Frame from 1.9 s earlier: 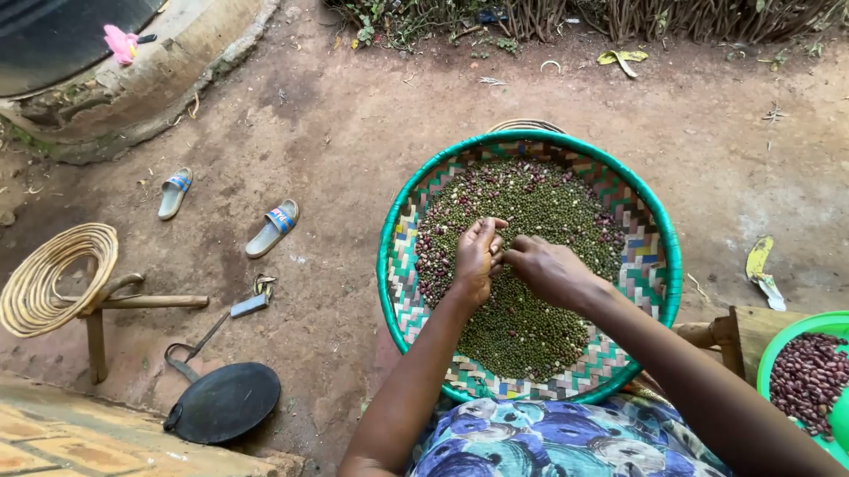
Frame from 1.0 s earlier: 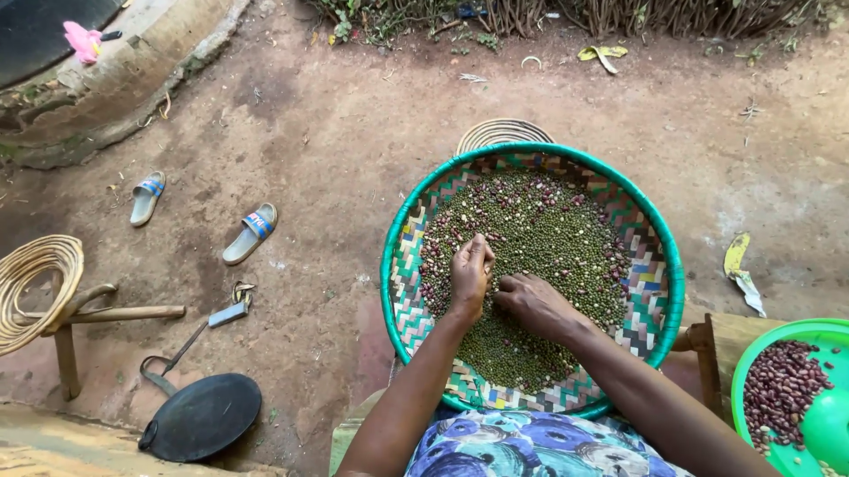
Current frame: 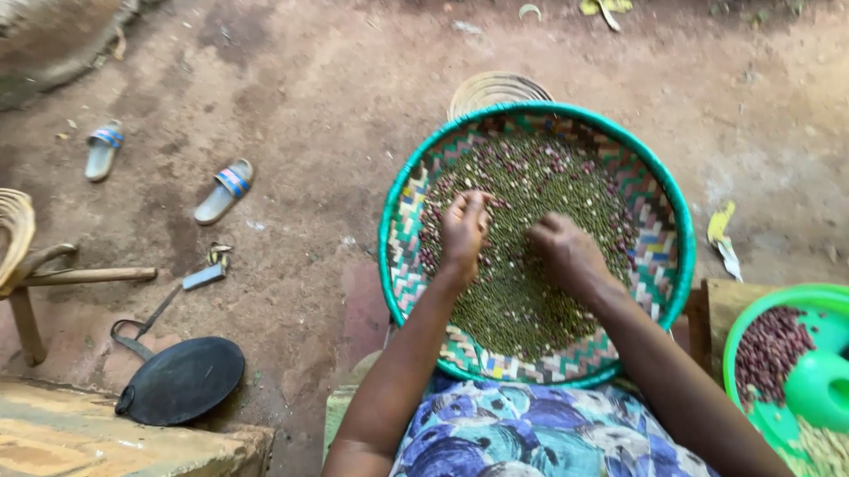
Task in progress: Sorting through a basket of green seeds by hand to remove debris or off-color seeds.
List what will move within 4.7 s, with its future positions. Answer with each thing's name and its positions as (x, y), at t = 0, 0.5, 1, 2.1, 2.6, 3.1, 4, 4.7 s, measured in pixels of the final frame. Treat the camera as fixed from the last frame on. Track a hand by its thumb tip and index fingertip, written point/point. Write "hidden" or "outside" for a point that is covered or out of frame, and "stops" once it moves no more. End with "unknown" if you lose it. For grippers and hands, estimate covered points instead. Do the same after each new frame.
left hand: (477, 196)/(490, 200) (457, 194)/(469, 196) (496, 258)/(491, 250) (492, 238)/(488, 251) (516, 277)/(512, 272) (501, 237)/(494, 245) (475, 208)/(484, 229) (483, 220)/(492, 221)
right hand: (532, 248)/(531, 242) (538, 251)/(545, 250) (533, 254)/(531, 253) (536, 242)/(539, 240) (531, 267)/(535, 261) (537, 272)/(535, 267) (552, 350)/(535, 362) (532, 249)/(532, 243)

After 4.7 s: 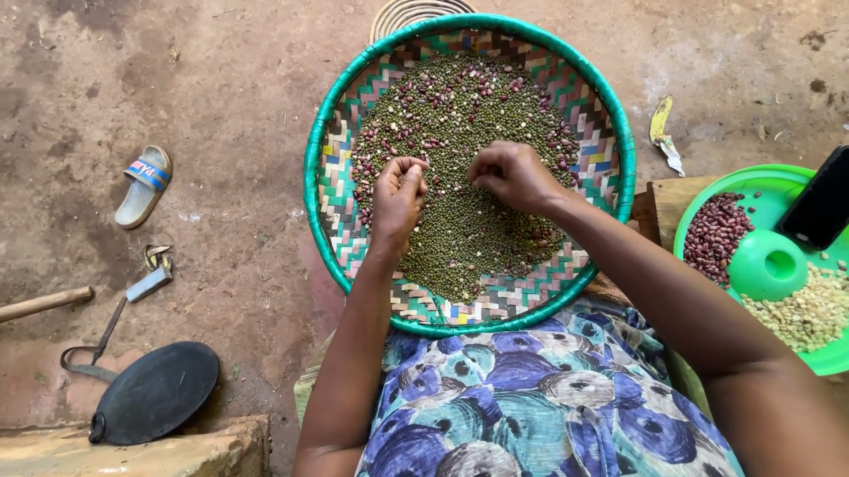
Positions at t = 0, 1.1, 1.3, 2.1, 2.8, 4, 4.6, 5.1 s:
left hand: (416, 166)/(425, 165) (434, 182)/(425, 167) (433, 172)/(428, 158) (423, 160)/(418, 167) (444, 190)/(435, 189) (431, 174)/(433, 171) (431, 213)/(428, 206) (418, 176)/(406, 187)
right hand: (476, 187)/(474, 181) (447, 166)/(452, 159) (463, 162)/(468, 154) (451, 173)/(451, 167) (457, 179)/(457, 172) (454, 163)/(459, 162) (453, 202)/(458, 198) (463, 219)/(462, 211)

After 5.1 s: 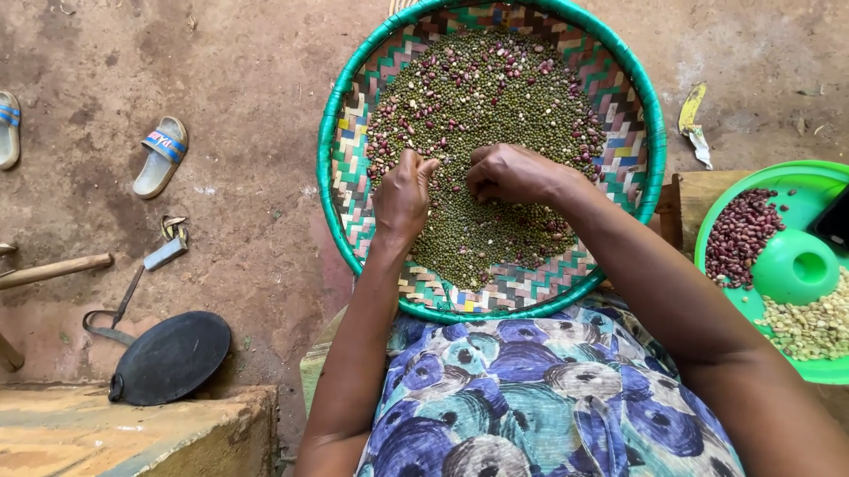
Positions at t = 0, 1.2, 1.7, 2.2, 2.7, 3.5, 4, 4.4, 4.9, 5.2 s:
handful of red beans: hidden (443, 195) (387, 189) hidden hidden hidden hidden hidden hidden (384, 125)
left hand: (435, 158)/(422, 169) (427, 149)/(467, 168) (351, 147)/(373, 160) (339, 156)/(364, 167) (350, 150)/(375, 162) (474, 148)/(470, 154) (496, 171)/(482, 167) (465, 161)/(457, 152) (423, 141)/(434, 162) (371, 96)/(383, 92)
right hand: (479, 205)/(478, 196) (481, 121)/(465, 104) (449, 249)/(426, 245) (416, 177)/(385, 147) (495, 209)/(490, 159) (490, 180)/(486, 164) (514, 117)/(503, 98) (476, 139)/(471, 140) (481, 103)/(467, 105) (431, 138)/(422, 125)

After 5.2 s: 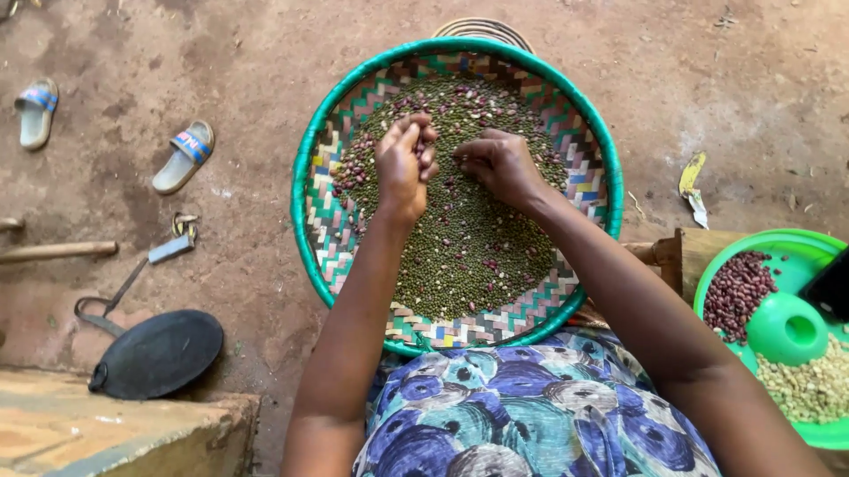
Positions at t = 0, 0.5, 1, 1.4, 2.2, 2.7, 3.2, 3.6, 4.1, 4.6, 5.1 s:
handful of red beans: (421, 150) (455, 177) (483, 200) (517, 198) (531, 201) (542, 203) hidden hidden hidden (465, 212) (473, 215)
left hand: (413, 123)/(425, 121) (469, 184)/(477, 154) (483, 164)/(486, 186) (502, 165)/(512, 164) (538, 198)/(551, 165) (485, 178)/(493, 141) (490, 180)/(519, 159) (453, 170)/(467, 181) (454, 162)/(468, 161) (465, 166)/(478, 163) (479, 167)/(488, 169)
right hand: (460, 167)/(454, 154) (494, 162)/(491, 159) (486, 162)/(479, 148) (515, 158)/(507, 144) (508, 186)/(499, 162) (502, 191)/(494, 163) (495, 211)/(487, 180) (539, 228)/(537, 197) (490, 316)/(467, 296) (522, 232)/(508, 194) (514, 235)/(504, 198)

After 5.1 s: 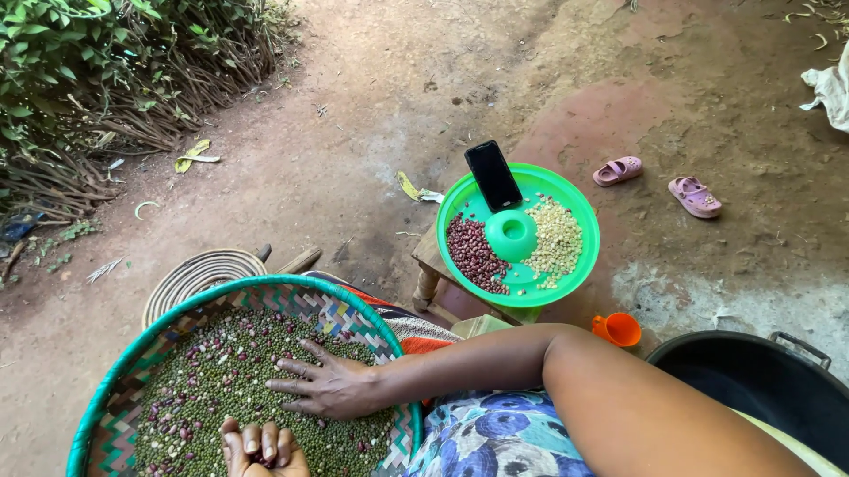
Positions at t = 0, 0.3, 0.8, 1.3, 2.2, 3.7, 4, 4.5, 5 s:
handful of red beans: (265, 460) (263, 463) hidden hidden hidden hidden hidden hidden (267, 421)
left hand: (224, 432)/(232, 422) (222, 437)/(229, 425) (224, 444)/(244, 437) (314, 464)/(291, 453) (313, 464)/(309, 455) (311, 438)/(313, 438) (309, 374)/(308, 369) (303, 380)/(306, 387) (252, 400)/(248, 383)
right hand: (318, 415)/(279, 407) (316, 414)/(279, 409) outside (312, 423)/(298, 417) (336, 444)/(323, 439) (315, 374)/(307, 369) (316, 358)/(311, 355) (304, 372)/(291, 379) (321, 372)/(322, 370)

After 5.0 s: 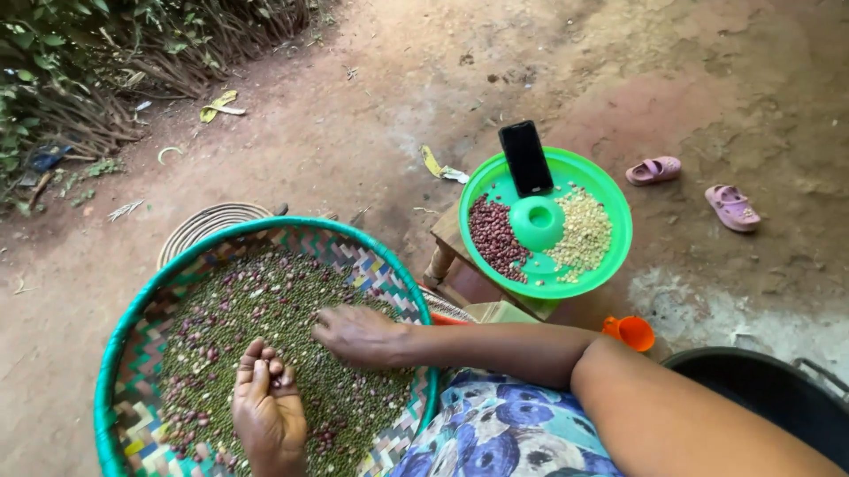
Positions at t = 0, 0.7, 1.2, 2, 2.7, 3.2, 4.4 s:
handful of red beans: (275, 383) (252, 435) (257, 434) (266, 433) (269, 430) (269, 431) (277, 416)
left hand: (262, 361)/(259, 343) (219, 415)/(226, 403) (225, 421)/(238, 405) (228, 414)/(247, 406) (234, 408)/(252, 401) (233, 409)/(253, 402) (243, 408)/(263, 393)
right hand: (331, 341)/(332, 340) (330, 427)/(333, 420) (331, 358)/(315, 366) (280, 304)/(279, 300) (304, 335)/(298, 327) (308, 327)/(306, 324) (271, 330)/(262, 327)

